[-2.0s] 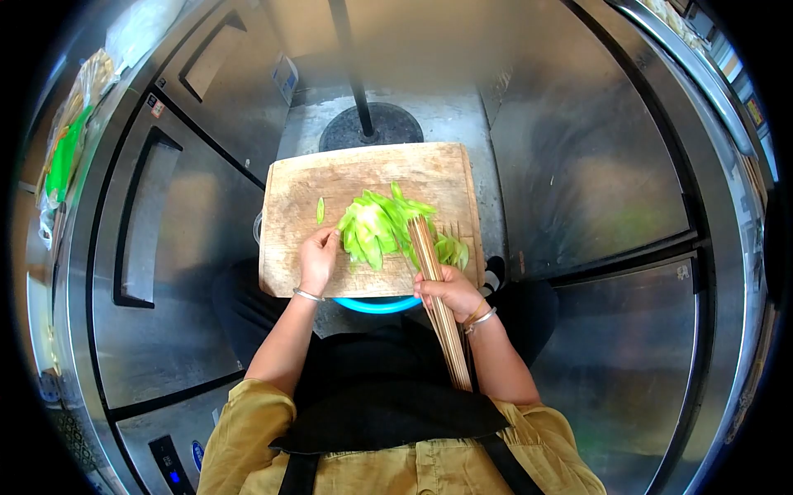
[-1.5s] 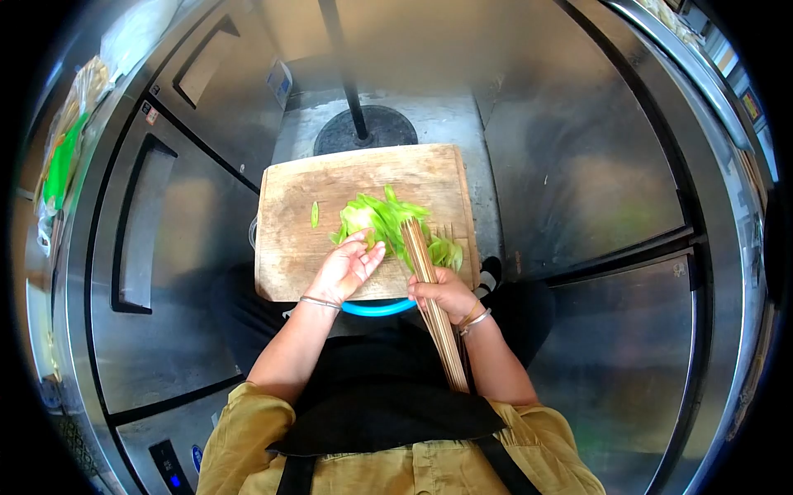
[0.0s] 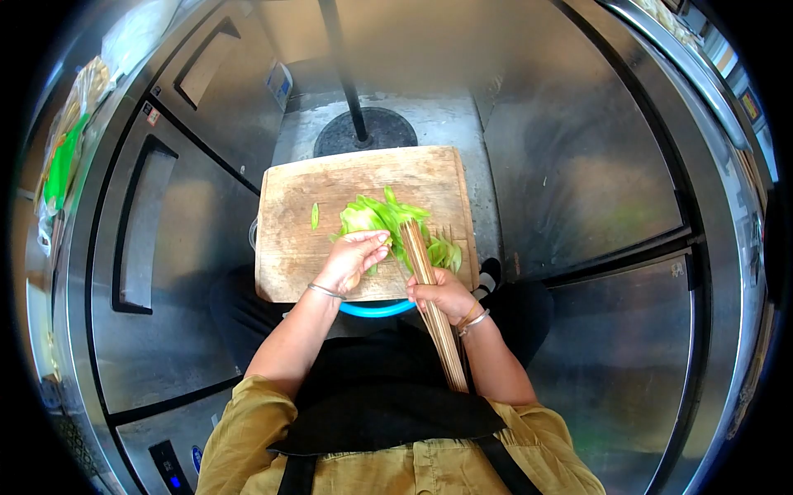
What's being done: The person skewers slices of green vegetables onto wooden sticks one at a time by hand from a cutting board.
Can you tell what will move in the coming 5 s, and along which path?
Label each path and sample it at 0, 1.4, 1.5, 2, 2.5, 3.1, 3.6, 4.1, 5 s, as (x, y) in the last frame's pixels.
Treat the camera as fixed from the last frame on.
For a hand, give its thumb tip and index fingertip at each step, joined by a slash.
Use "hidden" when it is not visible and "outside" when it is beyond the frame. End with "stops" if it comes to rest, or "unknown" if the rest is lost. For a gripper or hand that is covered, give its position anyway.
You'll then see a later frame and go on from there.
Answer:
green vegetable slice: (388, 241) (400, 258) (400, 259) (404, 263) hidden hidden hidden hidden hidden
green vegetable slice: hidden hidden hidden hidden hidden (342, 232) (340, 235) (352, 239) (370, 230)
left hand: (382, 237)/(387, 235) (394, 252)/(392, 249) (395, 254)/(392, 250) (402, 255)/(398, 253) (397, 251)/(399, 254) (342, 237)/(336, 236) (339, 243)/(339, 244) (351, 241)/(352, 241) (370, 233)/(370, 224)

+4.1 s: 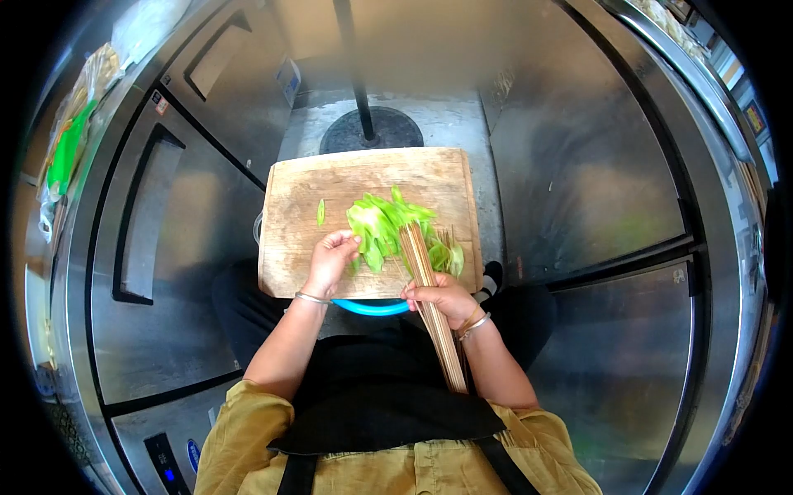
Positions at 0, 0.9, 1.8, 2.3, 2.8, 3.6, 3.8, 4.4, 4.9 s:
bundle of wooden skewers: (432, 308) (432, 308) (431, 310) (432, 309) (432, 310) (430, 309) (436, 307) (442, 308) (466, 294)
green vegetable slice: (359, 236) (378, 228) (383, 239) (387, 245) (395, 260) (393, 267) (406, 261) (411, 261) hidden
single wooden skewer: hidden (417, 312) (416, 314) (417, 313) (418, 314) (416, 328) (423, 326) (431, 326) hidden
left hand: (358, 239)/(359, 238) (378, 231)/(378, 222) (376, 236)/(378, 230) (382, 243)/(383, 238) (390, 257)/(386, 254) (383, 260)/(376, 258) (402, 255)/(395, 254) (420, 303)/(419, 295) (454, 318)/(472, 323)
right hand: (410, 294)/(407, 292) (408, 296)/(408, 292) (408, 297)/(408, 294) (408, 296)/(408, 293) (408, 295)/(409, 292) (408, 295)/(407, 293) (419, 289)/(416, 287) (426, 289)/(421, 284) (459, 255)/(455, 247)

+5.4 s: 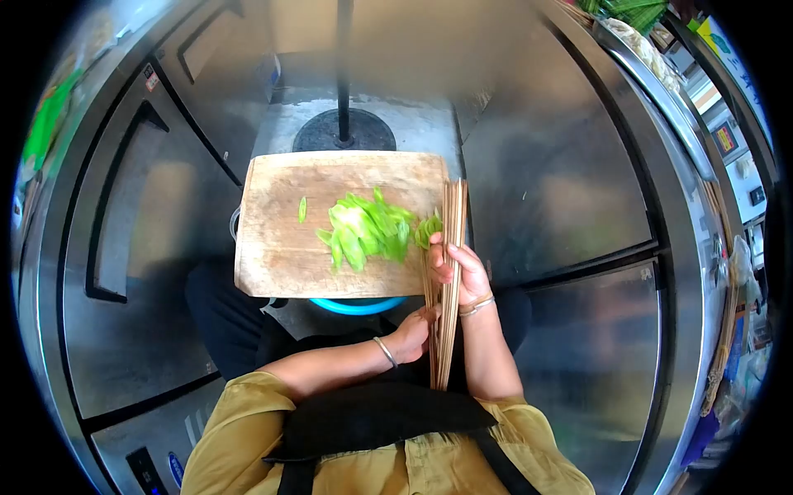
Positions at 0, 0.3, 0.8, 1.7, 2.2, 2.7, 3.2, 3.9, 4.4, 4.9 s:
green vegetable slice: (323, 236) (323, 236) (339, 238) (407, 186) (411, 186) (408, 195) (406, 194) (409, 197) (413, 214) (409, 239)
bunch of skewers with vegetable slices: (429, 251) (424, 247) (445, 232) stops
left hand: (438, 305)/(448, 313) (434, 312)/(442, 317) (339, 248)/(328, 237) (397, 188)/(394, 186) (404, 184)/(402, 180) (401, 188)/(402, 188) (397, 189)/(399, 187) (399, 195)/(400, 190) (402, 211)/(401, 208) (404, 223)/(402, 219)
right hand: (453, 246)/(437, 241) (434, 251)/(426, 252) (425, 255)/(422, 253) (421, 256)/(422, 254) (420, 256)/(421, 254) stops

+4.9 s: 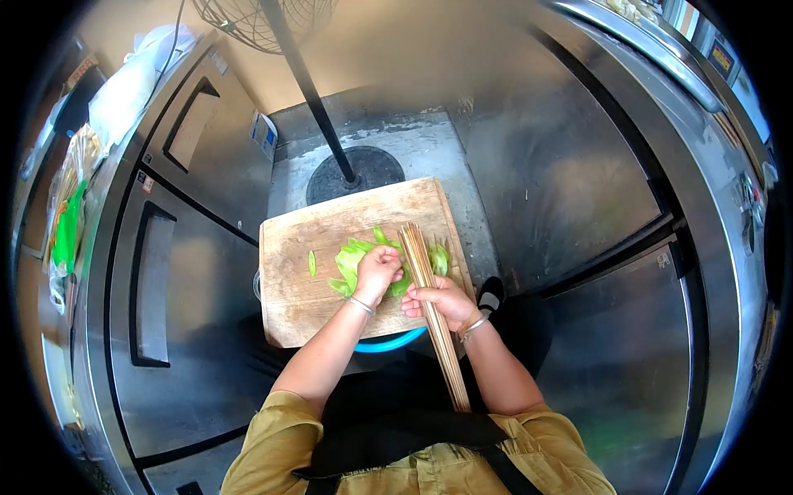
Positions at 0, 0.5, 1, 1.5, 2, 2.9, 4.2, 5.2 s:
green vegetable slice: hidden hidden hidden hidden (338, 284) (352, 245) (379, 236) (376, 236)
left hand: (401, 258)/(399, 255) (401, 254)/(403, 254) (400, 256)/(402, 257) (393, 257)/(397, 259) (337, 292)/(334, 281) (344, 249)/(352, 244) (376, 233)/(378, 225) (370, 232)/(376, 230)

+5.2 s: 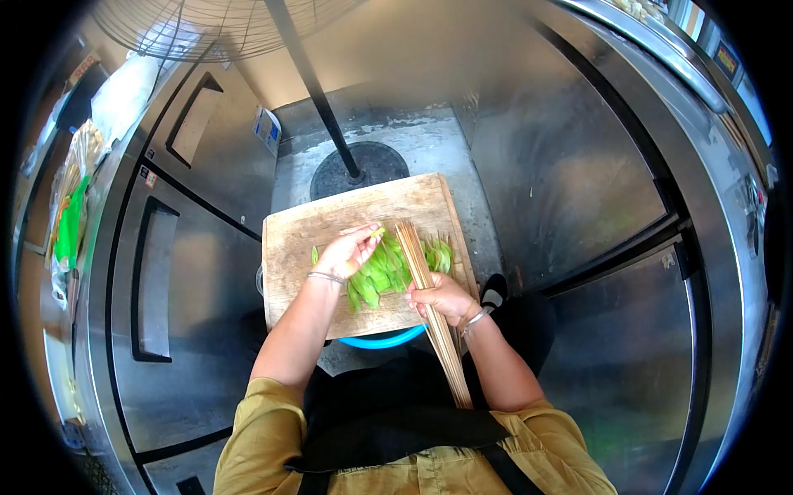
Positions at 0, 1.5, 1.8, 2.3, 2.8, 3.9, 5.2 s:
green vegetable slice: (379, 231) (380, 242) (383, 246) (399, 264) (407, 278) hidden hidden
left hand: (374, 228)/(379, 226) (375, 235)/(377, 231) (380, 240)/(379, 236) (395, 259)/(392, 257) (397, 269)/(396, 265) (396, 262)/(397, 262) (349, 299)/(341, 295)

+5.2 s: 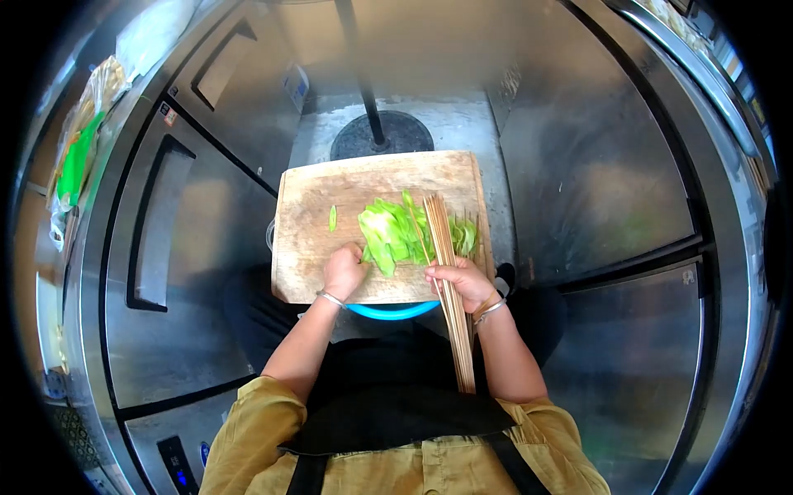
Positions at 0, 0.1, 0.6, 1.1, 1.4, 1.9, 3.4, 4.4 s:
green vegetable slice: (367, 254) (363, 252) (400, 201) (396, 194) (397, 199) (401, 210) (406, 217) hidden
left hand: (363, 264)/(356, 259) (360, 263)/(354, 259) (397, 204)/(398, 202) (394, 194)/(392, 195) (395, 198)/(395, 195) (399, 203)/(401, 204) (402, 208)/(401, 205) (422, 226)/(424, 227)

